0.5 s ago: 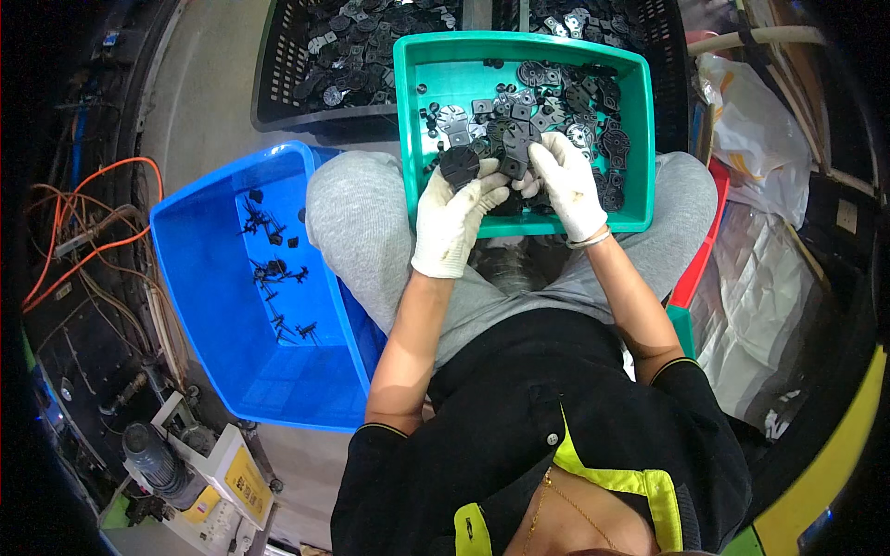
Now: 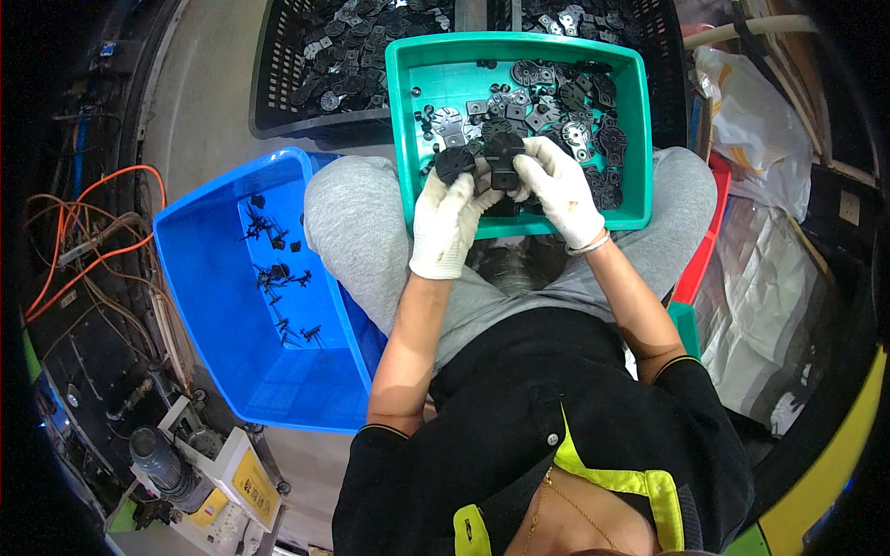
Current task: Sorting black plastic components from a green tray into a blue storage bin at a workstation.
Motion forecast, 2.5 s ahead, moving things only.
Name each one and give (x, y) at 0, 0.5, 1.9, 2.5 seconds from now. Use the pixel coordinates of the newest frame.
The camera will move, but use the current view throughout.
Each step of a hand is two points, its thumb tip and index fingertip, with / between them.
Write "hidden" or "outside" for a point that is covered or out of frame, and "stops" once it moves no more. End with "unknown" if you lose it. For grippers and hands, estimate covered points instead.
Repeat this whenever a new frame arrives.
stack of round black plastic parts: (455, 164) (458, 186) hidden hidden
flat black plastic part: (503, 160) (472, 169) hidden hidden
left hand: (471, 177)/(468, 148) (478, 192)/(481, 156) (398, 47)/(402, 32) (241, 265)/(221, 271)
right hand: (517, 159)/(508, 153) (495, 181)/(497, 162) (534, 145)/(520, 139) (551, 220)/(548, 202)

